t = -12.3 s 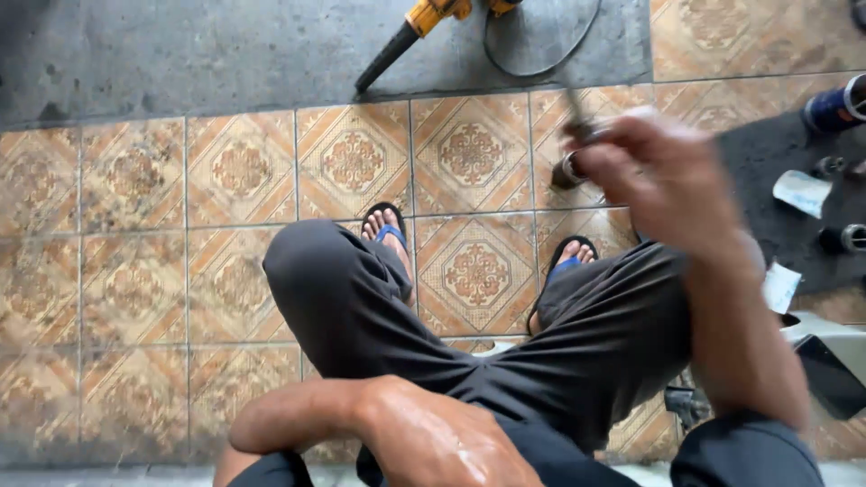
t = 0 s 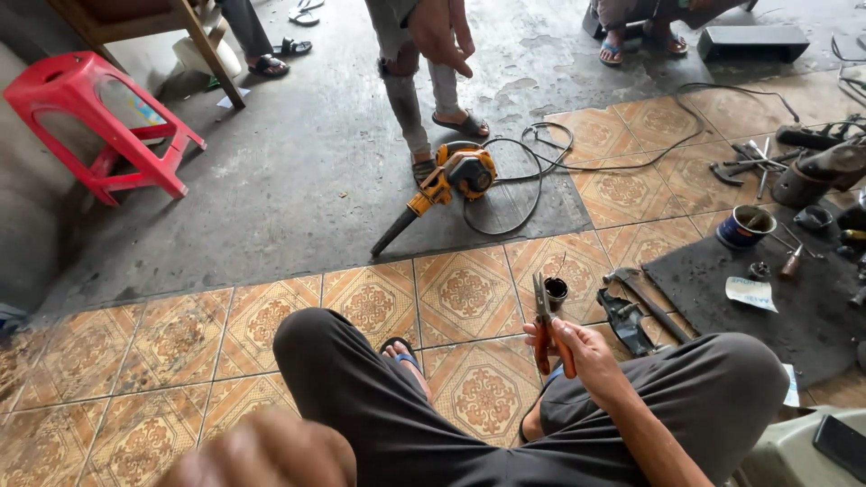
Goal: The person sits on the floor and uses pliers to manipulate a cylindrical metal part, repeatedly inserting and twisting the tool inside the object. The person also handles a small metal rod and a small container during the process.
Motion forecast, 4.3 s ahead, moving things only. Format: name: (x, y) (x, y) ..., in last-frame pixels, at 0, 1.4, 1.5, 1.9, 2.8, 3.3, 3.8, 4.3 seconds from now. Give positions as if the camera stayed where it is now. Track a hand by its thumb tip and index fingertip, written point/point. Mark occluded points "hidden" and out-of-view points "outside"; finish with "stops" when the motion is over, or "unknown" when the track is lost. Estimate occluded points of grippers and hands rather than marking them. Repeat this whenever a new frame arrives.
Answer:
orange-handled pliers: (548, 329) (553, 327) (554, 327) (564, 300) (452, 153) hidden hidden hidden
right hand: (557, 324)/(530, 327) (561, 320)/(539, 325) (562, 321)/(540, 324) (566, 298)/(559, 292) (448, 157)/(446, 178) (535, 274)/(540, 277) (550, 310)/(582, 294) (546, 295)/(575, 282)

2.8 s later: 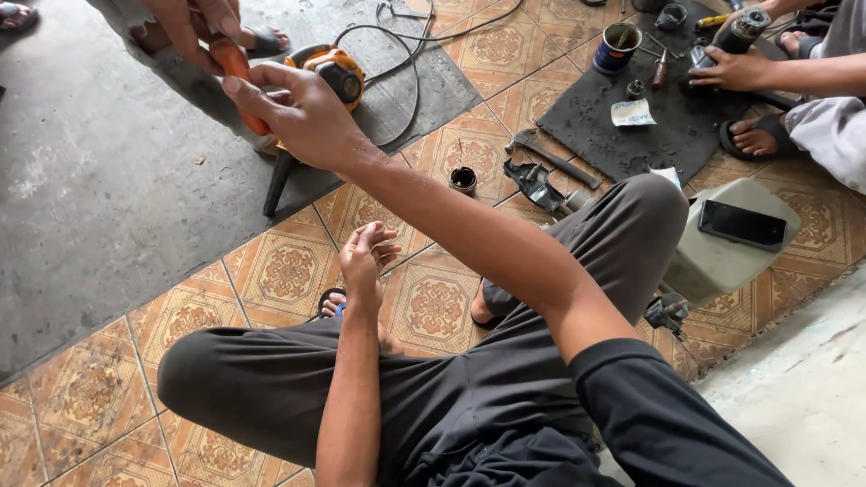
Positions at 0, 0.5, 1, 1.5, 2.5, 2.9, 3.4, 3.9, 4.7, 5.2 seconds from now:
black cylindrical metal housing: (463, 180) (463, 180) (463, 180) (461, 170) (413, 239) (428, 254) (425, 252) (428, 264) (429, 277) (429, 283)
left hand: (369, 227)/(381, 226) (367, 227)/(375, 227) (377, 232)/(383, 233) (385, 229)/(392, 231) (434, 252)/(396, 237) (454, 258)/(436, 251) (435, 254)/(419, 227) (443, 268)/(427, 234) (440, 285)/(431, 241) (432, 293)/(432, 249)
right hand: (229, 82)/(249, 112) (427, 177)/(435, 176) (461, 201)/(486, 173) (453, 188)/(475, 164) (405, 253)/(421, 222) (429, 226)/(429, 226) (426, 225)/(423, 220) (429, 232)/(425, 230) (436, 249)/(431, 246) (439, 252)/(422, 237)

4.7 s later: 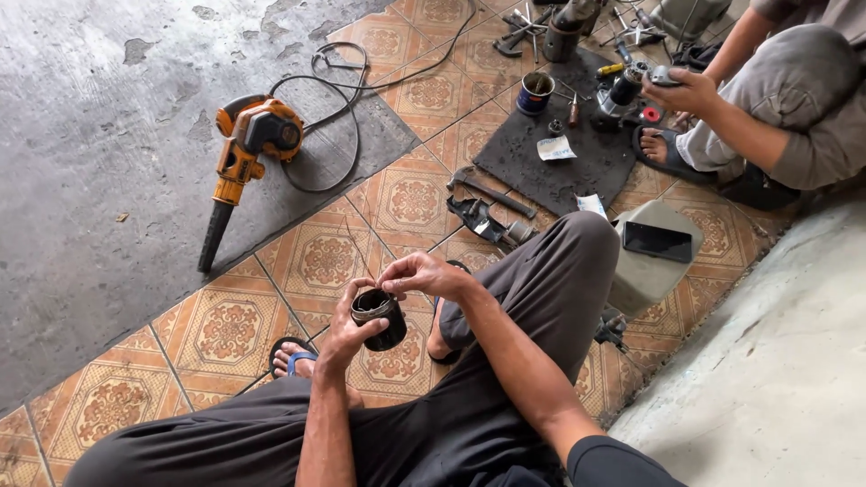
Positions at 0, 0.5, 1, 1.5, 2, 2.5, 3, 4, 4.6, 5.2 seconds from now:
black cylindrical metal housing: (377, 318) (377, 326) (377, 322) (361, 303) (311, 295) (312, 285) (319, 283) (330, 286) (341, 283) (343, 284)
thin bent metal strip: hidden hidden (399, 203) (399, 203) (399, 203) (399, 203) (408, 233) (447, 242) (449, 244) hidden
left hand: (390, 324)/(378, 281) (382, 334)/(379, 289) (394, 322)/(388, 284) (373, 294)/(365, 270) (283, 280)/(309, 281) (283, 273)/(308, 276) (290, 270)/(311, 273) (302, 274)/(320, 279) (316, 264)/(324, 266) (318, 269)/(324, 274)
right hand: (383, 289)/(378, 286) (386, 291)/(367, 279) (380, 288)/(379, 278) (381, 255)/(369, 228) (415, 229)/(407, 212) (411, 215)/(409, 208) (411, 245)/(414, 243) (442, 253)/(453, 247) (441, 258)/(452, 243) (435, 257)/(444, 239)

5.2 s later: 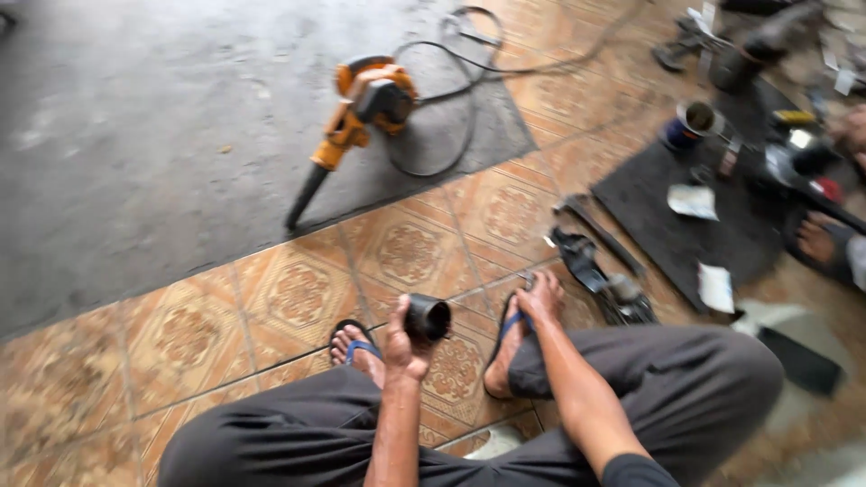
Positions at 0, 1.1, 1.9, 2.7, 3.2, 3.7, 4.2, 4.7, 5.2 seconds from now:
black cylindrical metal housing: (428, 317) (443, 320) (451, 331) (439, 325) (443, 324) (444, 322) (447, 324) (433, 328) (419, 330)
dark-handled pliers: hidden hidden hidden hidden hidden hidden (519, 324) (511, 361) (461, 390)
left hand: (407, 296)/(410, 299) (428, 302)/(424, 290) (446, 317)/(441, 292) (430, 308)/(426, 301) (435, 303)/(433, 301) (435, 297)/(435, 300) (433, 297)/(438, 304) (406, 303)/(416, 299) (392, 308)/(409, 309)
right hand: (517, 291)/(533, 273) (466, 253)/(468, 242) (421, 302)/(419, 295) (369, 123)/(369, 118) unknown

